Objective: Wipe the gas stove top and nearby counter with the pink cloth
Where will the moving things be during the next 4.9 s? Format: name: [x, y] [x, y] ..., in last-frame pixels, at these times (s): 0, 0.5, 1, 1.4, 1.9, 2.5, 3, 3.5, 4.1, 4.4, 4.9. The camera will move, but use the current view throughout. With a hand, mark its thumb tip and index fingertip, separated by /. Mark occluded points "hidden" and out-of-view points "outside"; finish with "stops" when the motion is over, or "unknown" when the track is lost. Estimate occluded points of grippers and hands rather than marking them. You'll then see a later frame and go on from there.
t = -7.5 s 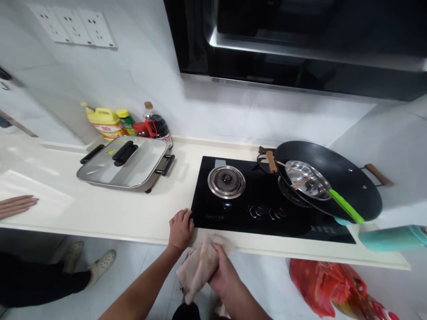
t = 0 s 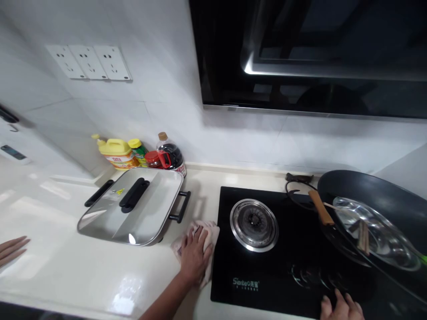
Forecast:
pink cloth: [199, 244] [219, 187] [260, 192] [286, 218] [308, 230] [258, 262] [234, 306] [228, 268] [227, 208] [249, 188] [293, 226]
left hand: [208, 244]/[209, 231] [232, 189]/[231, 182] [278, 201]/[276, 190] [304, 233]/[305, 226] [324, 248]/[329, 235] [271, 291]/[278, 271] [237, 309]/[242, 291] [218, 260]/[222, 241] [229, 210]/[228, 200] [256, 191]/[254, 184] [305, 235]/[304, 221]

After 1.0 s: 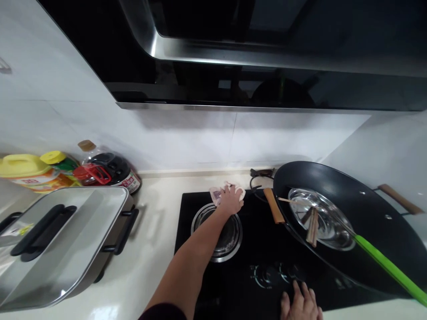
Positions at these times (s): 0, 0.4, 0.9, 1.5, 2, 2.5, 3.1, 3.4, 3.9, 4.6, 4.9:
pink cloth: [226, 195] [252, 218] [271, 229] [222, 278] outside [186, 296] [190, 220] [214, 193] [259, 226] [273, 239] [270, 237]
left hand: [243, 202]/[241, 191] [267, 233]/[268, 224] [285, 246]/[289, 231] [233, 311]/[240, 285] outside [174, 291]/[177, 267] [190, 223]/[190, 211] [221, 196]/[219, 187] [269, 234]/[268, 219] [205, 289]/[213, 274] [178, 302]/[181, 279]
right hand: [284, 293]/[293, 278] [286, 295]/[294, 281] [286, 292]/[295, 280] [288, 295]/[296, 281] [288, 296]/[296, 282] [287, 295]/[296, 281] [285, 295]/[293, 280] [285, 292]/[293, 278] [285, 290]/[292, 277] [304, 293]/[301, 277] [274, 241]/[274, 228]

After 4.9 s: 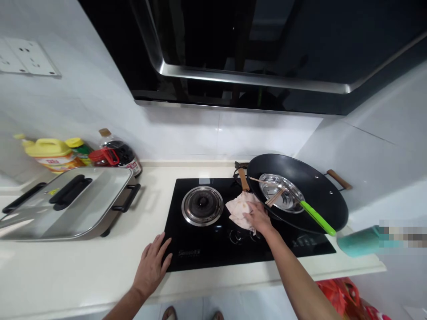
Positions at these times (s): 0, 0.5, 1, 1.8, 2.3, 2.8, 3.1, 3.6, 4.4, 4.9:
pink cloth: [244, 211] [247, 216] [252, 218] [213, 244] [283, 255] [269, 228] [268, 222] [250, 228] [259, 249] [287, 236]
right hand: [247, 213]/[248, 205] [250, 222]/[249, 215] [255, 221]/[258, 221] [213, 252]/[213, 243] [286, 264]/[283, 258] [265, 221]/[262, 214] [246, 222]/[246, 223] [249, 252]/[241, 253] [256, 255]/[261, 244] [288, 239]/[285, 231]

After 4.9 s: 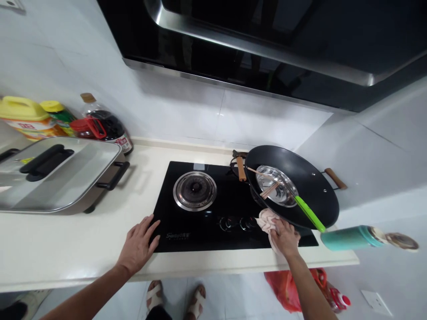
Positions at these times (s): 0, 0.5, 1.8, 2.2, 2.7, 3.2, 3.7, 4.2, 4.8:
pink cloth: [274, 227] [265, 233] hidden [220, 204] [190, 237] [210, 211] [215, 238] [283, 240] [204, 245]
right hand: [274, 229]/[272, 222] [266, 230]/[262, 227] unknown

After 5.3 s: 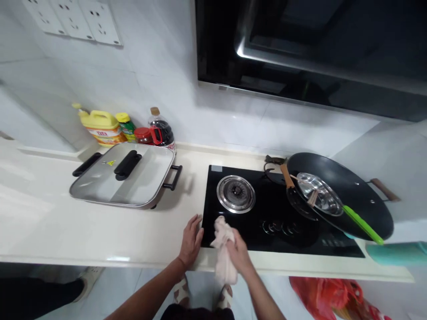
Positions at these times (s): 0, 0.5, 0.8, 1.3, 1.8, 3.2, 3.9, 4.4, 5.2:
pink cloth: [224, 249] [250, 230] [227, 227] [231, 212] [274, 194] [208, 242] [219, 245] [227, 252] [322, 258]
left hand: [199, 230]/[201, 218] [163, 236]/[168, 230] [165, 236]/[168, 229] [165, 236]/[167, 228] [163, 237]/[165, 228] [166, 236]/[167, 227] [167, 235]/[167, 227] [167, 234]/[167, 226] [171, 232]/[168, 224]
right hand: [227, 240]/[224, 227] [243, 223]/[251, 217] [218, 223]/[223, 214] [233, 211]/[235, 199] [270, 190]/[273, 186] [212, 252]/[211, 237] [214, 256]/[220, 244] [224, 270]/[224, 253] [332, 268]/[330, 246]

